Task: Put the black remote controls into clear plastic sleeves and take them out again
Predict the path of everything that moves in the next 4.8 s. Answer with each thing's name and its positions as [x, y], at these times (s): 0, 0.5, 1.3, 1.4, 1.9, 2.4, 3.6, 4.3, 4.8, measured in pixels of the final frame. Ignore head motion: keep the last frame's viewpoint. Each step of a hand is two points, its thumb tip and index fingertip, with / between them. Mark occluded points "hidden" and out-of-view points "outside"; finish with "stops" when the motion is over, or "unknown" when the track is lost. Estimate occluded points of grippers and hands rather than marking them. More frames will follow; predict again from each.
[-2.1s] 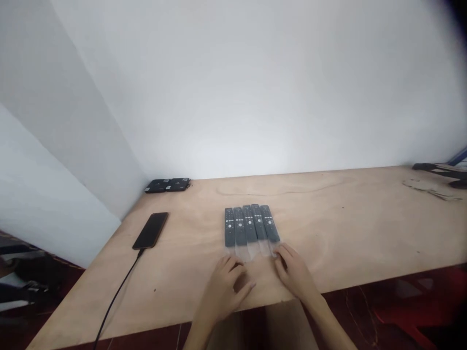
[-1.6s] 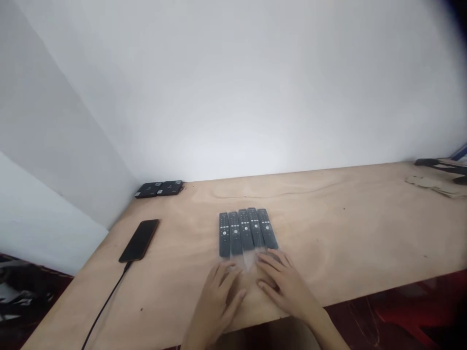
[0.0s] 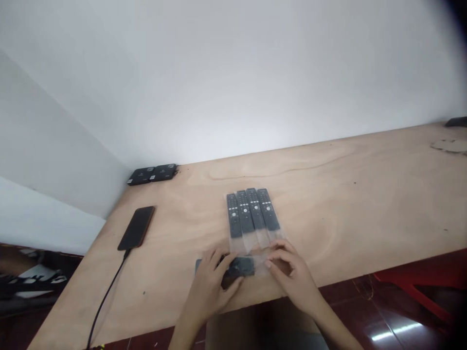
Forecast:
black remote control: [226, 267] [228, 267] [230, 269] [235, 268] [280, 261] [265, 269] [219, 242] [219, 223] [220, 221]
black remote control: [233, 215] [233, 215] [233, 215] [233, 215] [233, 215] [233, 215] [233, 215] [234, 214] [240, 237]
clear plastic sleeve: [235, 266] [235, 266] [233, 268] [235, 268] [230, 267] [206, 264] [188, 233] [187, 229] [187, 229]
clear plastic sleeve: [235, 224] [235, 224] [235, 224] [235, 224] [235, 224] [235, 224] [235, 224] [235, 220] [243, 245]
left hand: [238, 274]/[239, 254] [237, 273]/[239, 255] [236, 276]/[240, 256] [235, 276]/[240, 255] [217, 270]/[224, 258] [200, 262]/[206, 259] [196, 256]/[198, 249] [207, 256]/[214, 242] [220, 256]/[229, 239]
right hand: [268, 260]/[267, 264] [260, 258]/[254, 259] [253, 263]/[253, 266] [258, 261]/[259, 266] [304, 251]/[299, 240] [286, 271]/[278, 262] [225, 282]/[218, 263] [228, 254]/[225, 231] [242, 275]/[242, 269]

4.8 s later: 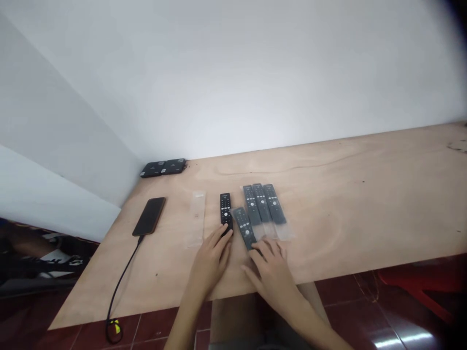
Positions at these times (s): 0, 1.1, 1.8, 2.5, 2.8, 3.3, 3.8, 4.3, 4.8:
black remote control: [245, 229] [249, 264] [248, 263] [249, 262] [249, 263] [273, 257] [280, 265] [271, 263] [250, 239]
clear plastic sleeve: [248, 236] [258, 261] [258, 260] [256, 260] [254, 262] [249, 261] [226, 267] [204, 274] [203, 274]
left hand: [226, 246]/[234, 230] [244, 273]/[246, 251] [240, 272]/[241, 255] [240, 271]/[242, 255] [241, 272]/[243, 256] [232, 271]/[234, 256] [206, 273]/[212, 263] [182, 282]/[184, 269] [185, 282]/[186, 267]
right hand: [247, 264]/[247, 259] [294, 248]/[289, 246] [289, 251]/[280, 254] [275, 251]/[278, 269] [268, 260]/[270, 260] [298, 249]/[297, 249] [296, 263]/[298, 264] [287, 267]/[292, 269] [260, 248]/[260, 248]

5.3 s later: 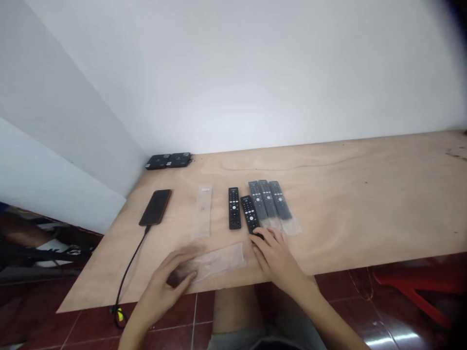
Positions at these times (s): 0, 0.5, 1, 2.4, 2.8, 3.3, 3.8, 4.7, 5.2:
black remote control: [251, 216] [247, 207] stops
black remote control: [258, 199] [258, 199] [258, 199] [258, 199] [258, 199] [258, 199] [258, 199] [270, 229] [272, 260]
clear plastic sleeve: [213, 262] [227, 270] [237, 264] [206, 210] [205, 212] [206, 211] stops
clear plastic sleeve: [259, 207] [259, 207] [259, 207] [259, 207] [259, 207] [259, 207] [259, 207] [275, 235] [278, 259]
left hand: [194, 271]/[196, 255] [218, 272]/[219, 255] [210, 259]/[209, 254] [209, 202]/[201, 199] [213, 199]/[209, 188] [217, 197]/[209, 187] [249, 227]/[248, 211] [248, 229]/[250, 219] [273, 276]/[276, 250]
right hand: [258, 247]/[249, 239] [247, 258]/[248, 257] [272, 255]/[264, 249] [264, 241]/[256, 246] [266, 239]/[262, 253] [265, 240]/[269, 258] [269, 238]/[258, 231] [283, 258]/[279, 254] [294, 267]/[281, 258]

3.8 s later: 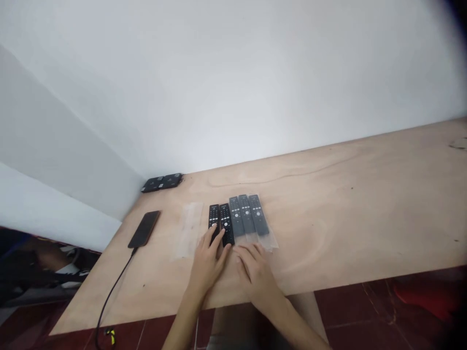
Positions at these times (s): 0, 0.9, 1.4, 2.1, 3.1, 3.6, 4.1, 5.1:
black remote control: [236, 216] [249, 247] [246, 281] [221, 270] [224, 274] [228, 277] [279, 265] [244, 237]
clear plastic sleeve: [238, 224] [253, 253] [252, 280] [228, 266] [230, 272] [231, 275] [219, 280] [217, 278]
left hand: [228, 246]/[227, 229] [225, 248]/[227, 237] [246, 299]/[248, 270] [214, 276]/[217, 259] [218, 280]/[223, 263] [220, 283]/[224, 265] [205, 294]/[208, 271] [200, 284]/[204, 275]
right hand: [240, 258]/[231, 250] [258, 278]/[255, 274] [268, 288]/[253, 279] [246, 261]/[248, 264] [240, 266]/[241, 270] [245, 271]/[251, 273] [297, 260]/[299, 249] [255, 256]/[242, 250]

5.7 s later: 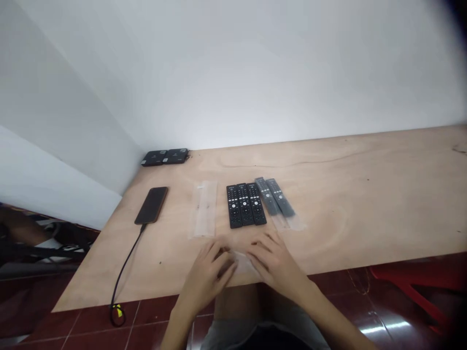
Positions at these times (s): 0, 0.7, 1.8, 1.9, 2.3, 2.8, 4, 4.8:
black remote control: [266, 195] [266, 195] [266, 195] [266, 195] [266, 195] [266, 195] [266, 195] [275, 213]
clear plastic sleeve: [242, 262] [246, 260] [245, 234] [244, 236] [247, 235] [229, 221] [205, 206] [203, 210]
clear plastic sleeve: [270, 203] [270, 203] [270, 203] [270, 203] [270, 203] [270, 203] [270, 203] [278, 220]
left hand: [232, 263]/[234, 264] [218, 264]/[216, 259] [240, 242]/[236, 238] [241, 243]/[237, 236] [216, 220]/[215, 220] [223, 223]/[221, 221] [215, 204]/[207, 191] [242, 228]/[253, 217]
right hand: [253, 254]/[244, 253] [279, 250]/[273, 236] [254, 241]/[258, 247] [251, 242]/[256, 248] [252, 243]/[255, 252] [251, 248]/[252, 249] [257, 244]/[253, 253] [282, 233]/[281, 236]

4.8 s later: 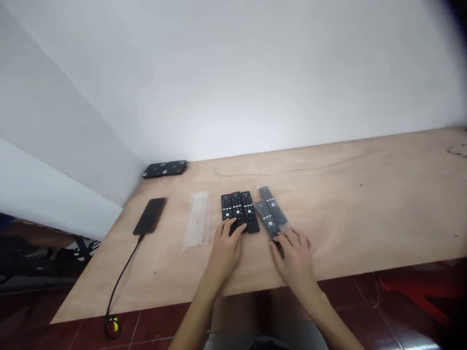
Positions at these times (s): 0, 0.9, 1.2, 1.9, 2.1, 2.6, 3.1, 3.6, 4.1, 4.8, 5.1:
black remote control: [269, 221] [257, 262] [241, 261] [242, 259] [241, 260] [241, 261] [247, 264] [248, 262] [248, 264] [260, 264] [307, 250]
clear plastic sleeve: [271, 227] [263, 261] [250, 257] [250, 257] [250, 257] [248, 258] [253, 262] [253, 260] [255, 263] [258, 264] [247, 260]
left hand: [235, 237]/[246, 225] [249, 274]/[253, 252] [232, 268]/[237, 250] [232, 268]/[238, 252] [231, 268]/[238, 252] [230, 267]/[237, 252] [238, 269]/[245, 254] [239, 269]/[246, 251] [239, 271]/[248, 253] [243, 276]/[249, 254] [230, 274]/[235, 253]
right hand: [275, 241]/[274, 244] [276, 267]/[266, 262] [279, 253]/[274, 246] [275, 252]/[275, 253] [275, 250]/[276, 254] [273, 256]/[269, 259] [268, 258]/[267, 261] [271, 247]/[272, 268] [271, 261]/[269, 259] [286, 257]/[285, 259] [333, 246]/[332, 247]

